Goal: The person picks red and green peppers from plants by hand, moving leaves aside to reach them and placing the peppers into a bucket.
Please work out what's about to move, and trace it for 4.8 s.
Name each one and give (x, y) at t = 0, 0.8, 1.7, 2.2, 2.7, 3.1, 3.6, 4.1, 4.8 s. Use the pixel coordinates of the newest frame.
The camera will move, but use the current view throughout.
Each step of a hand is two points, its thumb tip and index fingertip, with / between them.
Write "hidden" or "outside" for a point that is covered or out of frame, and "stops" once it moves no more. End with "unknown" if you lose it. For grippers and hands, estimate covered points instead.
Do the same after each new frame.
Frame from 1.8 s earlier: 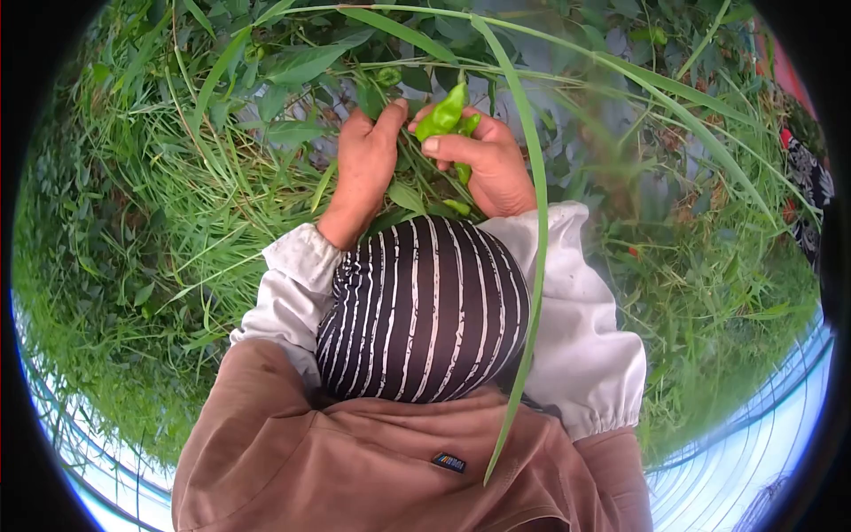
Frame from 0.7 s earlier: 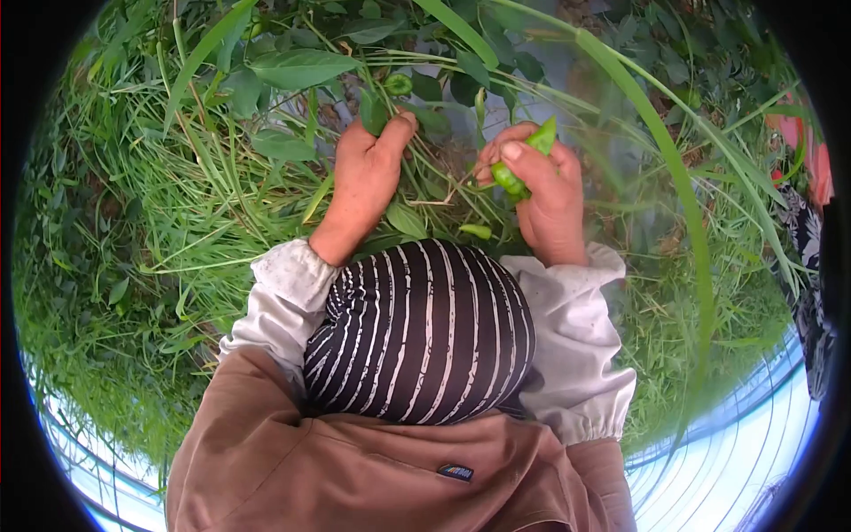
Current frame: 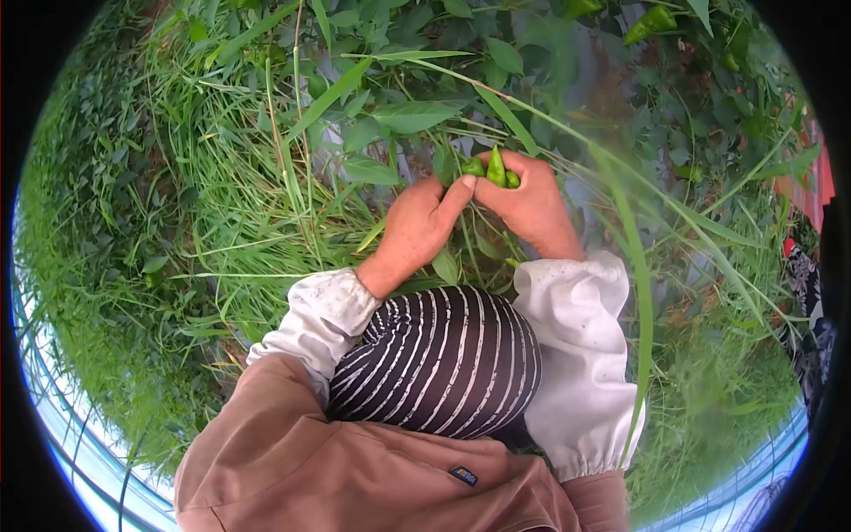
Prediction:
bunch of green peppers: (500, 172) (546, 275) (589, 360) (662, 400) (646, 401) (647, 396) (629, 384) (631, 399) (634, 410)
long green pepper: (472, 168) (303, 150) (377, 219) (665, 374) (642, 345) (630, 343) (613, 339) (617, 347) (606, 355)
left hand: (469, 183)/(453, 195) (286, 105)/(309, 94) (436, 213)/(451, 203) (706, 428)/(705, 403) (702, 391)/(719, 347) (704, 400)/(707, 370) (690, 387)/(699, 365) (699, 388)/(701, 370) (693, 397)/(701, 367)
right hand: (475, 183)/(479, 167) (524, 284)/(539, 248) (563, 366)/(587, 322) (683, 388)/(691, 343) (668, 398)/(669, 338) (670, 384)/(672, 345) (660, 363)/(653, 335) (665, 382)/(652, 342) (668, 397)/(655, 352)

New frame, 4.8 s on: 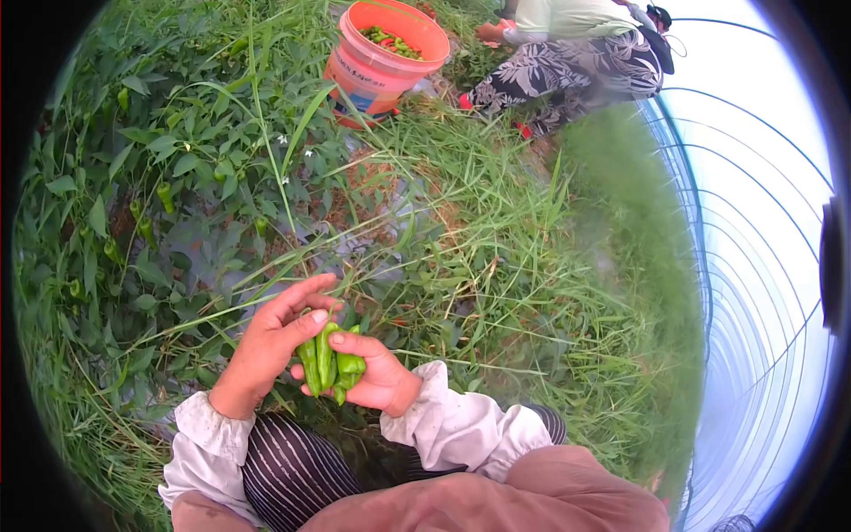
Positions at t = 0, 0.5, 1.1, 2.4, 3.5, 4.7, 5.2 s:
bunch of green peppers: (340, 362) (358, 334) (399, 246) hidden hidden hidden hidden
long green pepper: (310, 362) (330, 330) (375, 235) hidden hidden hidden hidden
handful of small green peppers: hidden hidden hidden hidden hidden (167, 378) (207, 380)
left hand: (324, 315)/(335, 292) (297, 292)/(305, 279) (261, 272)/(268, 261) (247, 360)/(238, 343) (203, 402)/(202, 390) (143, 361)/(157, 357) (165, 355)/(176, 342)
right hand: (336, 332)/(303, 330) (362, 307)/(322, 298) (412, 215)/(377, 211) (222, 368)/(201, 329) (275, 426)/(252, 403) (233, 355)/(230, 348) (205, 386)/(203, 374)

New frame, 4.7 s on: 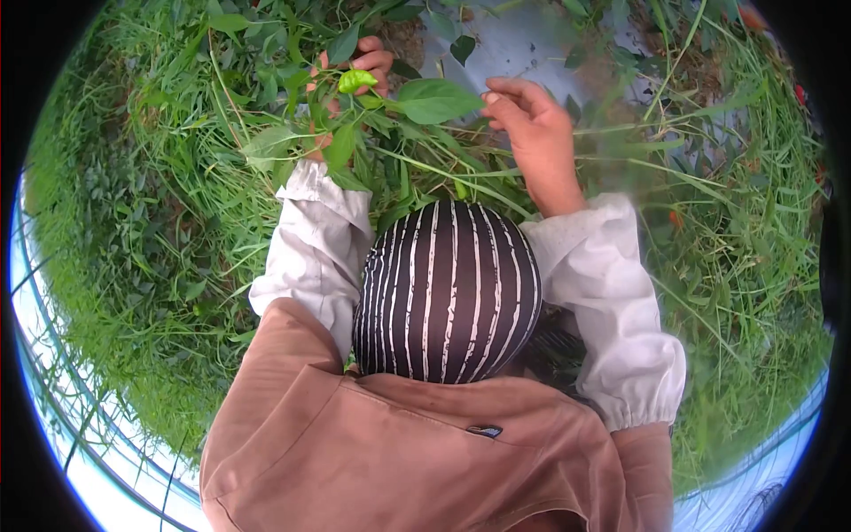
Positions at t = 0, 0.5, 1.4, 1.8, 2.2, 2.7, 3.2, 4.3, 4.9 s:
handful of small green peppers: (355, 81) (417, 108) (479, 125) (436, 81) (498, 95) (591, 130) (581, 154) hidden (521, 142)
leafy pepper branch: (366, 117) (375, 111) (379, 94) (366, 99) (381, 80) (444, 51) (444, 51) (444, 51) hidden
left hand: (327, 48)/(355, 49) (370, 52)/(399, 44) (340, 40)/(350, 46) (336, 49)/(333, 68) (356, 40)/(382, 36) (425, 57)/(405, 39) (269, 89)/(274, 82) (308, 58)/(303, 67) (449, 99)/(455, 81)
right hand: (489, 99)/(484, 88) (414, 113)/(423, 96) (485, 117)/(452, 116) (404, 82)/(409, 67) (421, 119)/(423, 101) (593, 103)/(571, 101) (569, 117)/(557, 113) (533, 137)/(516, 124) (459, 123)/(457, 66)

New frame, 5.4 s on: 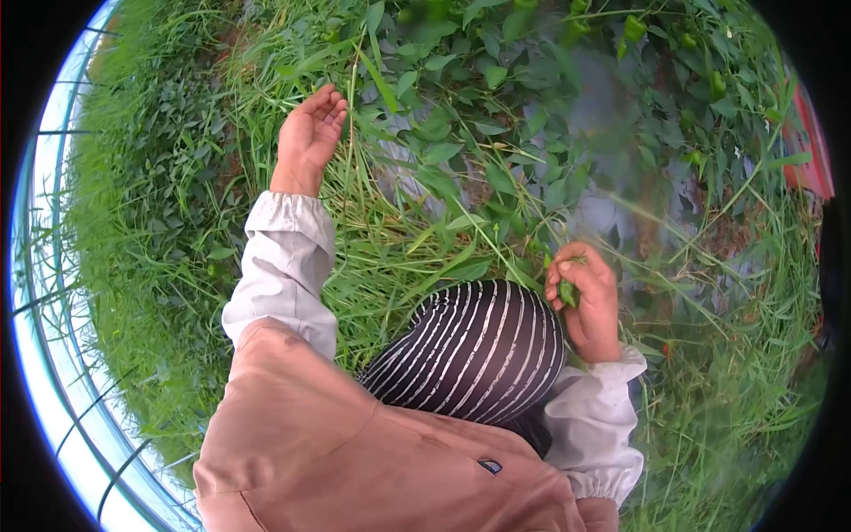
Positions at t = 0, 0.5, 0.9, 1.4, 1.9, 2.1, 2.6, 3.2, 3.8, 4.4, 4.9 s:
handful of small green peppers: (568, 291) (546, 282) (546, 277) (544, 277) (545, 278) (546, 273) (544, 279) (602, 261) (618, 305) (632, 283) (635, 263)
small green pepper: hidden (328, 34) (328, 34) (307, 31) (283, 30) (287, 21) (401, 57) hidden hidden hidden hidden
large green pepper: hidden (440, 7) (440, 7) (440, 7) (440, 7) (440, 7) (440, 7) (440, 7) (440, 0) (453, 69) (609, 233)
left hand: (316, 90)/(324, 86) (325, 94)/(323, 86) (328, 28)/(329, 32) (339, 26)/(328, 44) (270, 23)/(296, 21) (263, 13)/outside outside/(439, 7) (607, 214)/(632, 219) outside outside (642, 218)/(648, 204)
right hand: (567, 262)/(559, 254) (541, 258)/(537, 255) (540, 257)/(536, 254) (535, 257)/(531, 254) (537, 258)/(533, 255) (539, 255)/(534, 252) (536, 262)/(531, 259) (570, 249)/(585, 240) (636, 277)/(626, 268) (639, 259)/(641, 243) (612, 250)/(624, 230)

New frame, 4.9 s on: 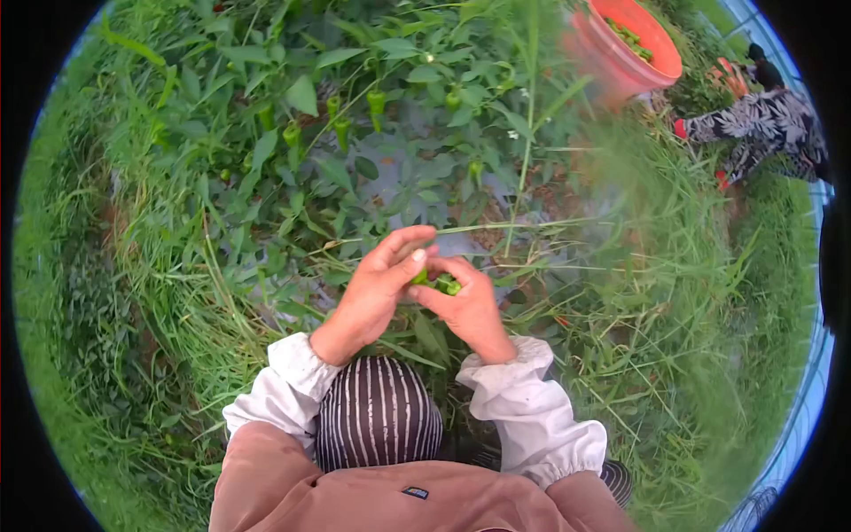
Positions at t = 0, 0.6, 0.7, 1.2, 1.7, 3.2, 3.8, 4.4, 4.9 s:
handful of small green peppers: (447, 285) (706, 88) (704, 59) hidden hidden hidden hidden hidden hidden
handful of green peppers: hidden hidden hidden hidden hidden (395, 271) (344, 261) (300, 253) (389, 240)
long pepper branch with fruit: hidden hidden hidden hidden (305, 93) (385, 301) (381, 307) (379, 322) (381, 306)
left hand: (421, 254)/(431, 237) (377, 239)/(387, 233) (360, 235)/(370, 224) (249, 126)/(250, 116) (262, 139)/(263, 131) (364, 265)/(364, 253) (375, 301)/(381, 282) (383, 298)/(379, 268) (386, 300)/(390, 282)
right hand: (419, 288)/(425, 267) (728, 86)/(690, 78) (733, 70)/(691, 73) (456, 291)/(449, 288) (364, 270)/(357, 262) (382, 292)/(384, 263) (496, 270)/(502, 260) (329, 256)/(323, 242) (365, 259)/(375, 256)

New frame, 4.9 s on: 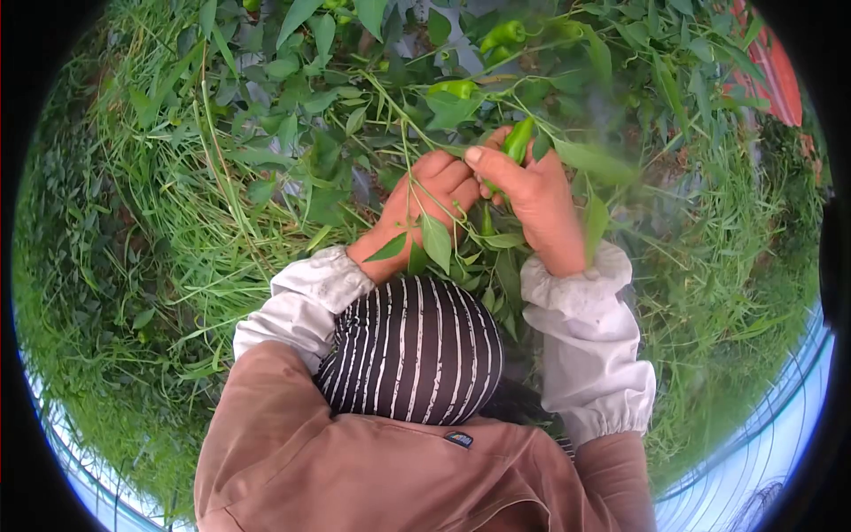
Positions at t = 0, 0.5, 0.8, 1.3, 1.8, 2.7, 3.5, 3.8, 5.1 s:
handful of green peppers: (515, 144) (495, 145) (485, 146) (512, 206) hidden hidden hidden hidden hidden
slender green peppers: hidden hidden hidden hidden hidden hidden (550, 253) (590, 295) (647, 237)
long pepper branch with fruit: (445, 213) (416, 208) (396, 217) (486, 266) (486, 266) (486, 266) (501, 200) (487, 215) (478, 236)
left hand: (462, 212)/(477, 191) (447, 239)/(469, 209) (399, 250)/(435, 225) (498, 128)/(511, 96) (490, 169)/(508, 113) (474, 178)/(480, 136) (468, 176)/(480, 153) (470, 194)/(480, 174) (466, 206)/(474, 195)
right hand: (473, 158)/(482, 156) (461, 71)/(470, 81) (481, 98)/(471, 105) (530, 187)/(512, 188) unknown

